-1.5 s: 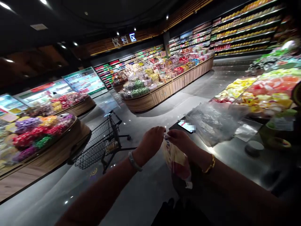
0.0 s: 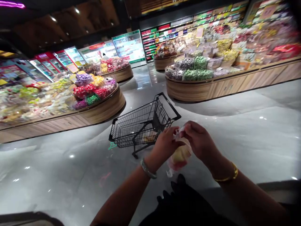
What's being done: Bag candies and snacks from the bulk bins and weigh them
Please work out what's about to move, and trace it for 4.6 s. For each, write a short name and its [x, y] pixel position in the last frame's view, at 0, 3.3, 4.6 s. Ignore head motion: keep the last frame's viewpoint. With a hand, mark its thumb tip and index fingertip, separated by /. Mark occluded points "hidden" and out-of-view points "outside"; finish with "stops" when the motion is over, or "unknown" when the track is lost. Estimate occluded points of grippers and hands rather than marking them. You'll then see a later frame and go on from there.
right hand: [185, 124]/[186, 132] [257, 148]/[250, 153] unknown

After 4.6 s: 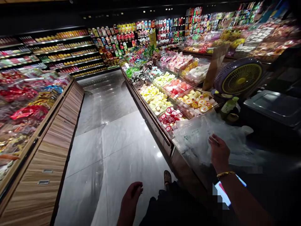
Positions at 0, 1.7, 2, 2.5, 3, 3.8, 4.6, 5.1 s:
clear plastic bag: [200, 138] [140, 94] [124, 88] [118, 99] [115, 90] [115, 76] [117, 67] [120, 65]
left hand: [142, 186]/[141, 184] [127, 100]/[125, 102] [120, 97]/[120, 101] [112, 106]/[110, 108] [113, 92]/[114, 91] [113, 78]/[115, 79] [115, 70]/[117, 71] [118, 67]/[120, 68]

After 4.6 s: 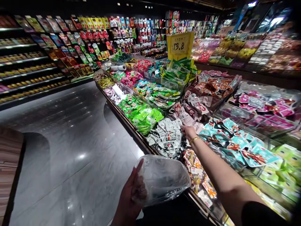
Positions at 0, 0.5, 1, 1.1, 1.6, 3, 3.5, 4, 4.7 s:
clear plastic bag: [162, 180] [164, 156] [160, 161] [159, 160] [160, 164] [164, 167] [157, 172] [162, 169] hidden
white and black snack packet: hidden [180, 117] [163, 157] [163, 155] [163, 154] hidden hidden hidden hidden
white and black snack packet: hidden hidden hidden hidden hidden [181, 132] [157, 173] [161, 167] hidden
left hand: [136, 168]/[142, 161] [145, 149]/[148, 144] [146, 153]/[150, 148] [145, 154]/[149, 149] [145, 158]/[148, 153] [144, 161]/[149, 155] [148, 160]/[154, 157] [142, 163]/[147, 157] unknown
right hand: [181, 124]/[181, 124] [187, 121]/[187, 121] [179, 147]/[177, 149] [177, 146]/[175, 148] [178, 140]/[176, 143] [185, 134]/[185, 135] [164, 171]/[167, 173] [180, 138]/[181, 138] [185, 128]/[189, 132]

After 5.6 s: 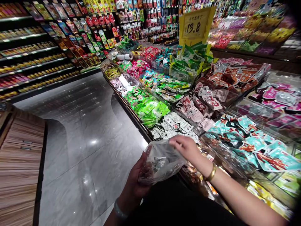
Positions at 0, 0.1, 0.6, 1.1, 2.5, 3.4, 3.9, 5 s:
clear plastic bag: [161, 162] [159, 162] [161, 162] [169, 162] [167, 171] [167, 160] [164, 164] [167, 163]
white and black snack packet: hidden [171, 119] [168, 119] [187, 114] [161, 168] hidden hidden hidden
white and black snack packet: hidden hidden hidden hidden [166, 119] [187, 126] [168, 163] [167, 158]
left hand: [146, 153]/[152, 146] [143, 154]/[148, 148] [143, 154]/[149, 148] [149, 152]/[154, 146] [145, 161]/[153, 155] [148, 153]/[153, 146] [150, 152]/[156, 147] [150, 154]/[155, 148]
right hand: [170, 142]/[168, 142] [172, 126]/[172, 124] [169, 124]/[168, 115] [191, 117]/[186, 111] [165, 120]/[169, 116] [195, 128]/[192, 125] [172, 168]/[165, 162] [193, 123]/[193, 123]

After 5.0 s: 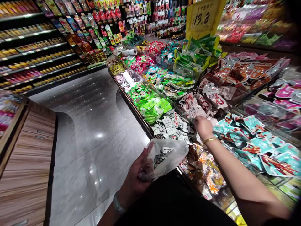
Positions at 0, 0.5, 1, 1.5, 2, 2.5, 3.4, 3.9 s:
clear plastic bag: [163, 159] [163, 161] [182, 163] [199, 153] [205, 152] [207, 152] [205, 151] [203, 152]
white and black snack packet: [193, 127] [168, 155] [185, 160] hidden hidden hidden hidden hidden
pale pink snack packet: hidden hidden hidden hidden [209, 86] [211, 131] hidden hidden
pale pink snack packet: hidden hidden hidden hidden hidden [236, 96] [218, 93] [237, 86]
left hand: [147, 149]/[153, 143] [154, 146]/[159, 140] [169, 148]/[174, 146] [184, 143]/[190, 141] [180, 139]/[187, 137] [184, 138]/[191, 138] [183, 137]/[187, 136] [182, 138]/[186, 135]
right hand: [195, 121]/[194, 121] [178, 156]/[174, 158] [197, 152]/[203, 151] [214, 100]/[213, 104] [213, 82]/[212, 84] [231, 122]/[228, 124] [217, 107]/[217, 99] [249, 93]/[244, 91]

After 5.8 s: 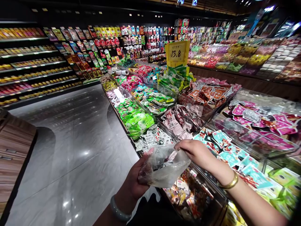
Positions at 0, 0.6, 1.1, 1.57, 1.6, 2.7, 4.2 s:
pale pink snack packet: hidden [171, 119] [174, 120] [169, 136] [167, 143] [159, 165] hidden
pale pink snack packet: hidden hidden hidden [181, 136] [181, 136] [176, 130] [166, 169]
right hand: [181, 149]/[174, 150] [171, 123]/[175, 120] [179, 118]/[178, 116] [187, 153]/[182, 147] [186, 158]/[180, 152] [178, 130]/[178, 125] [188, 175]/[187, 168]

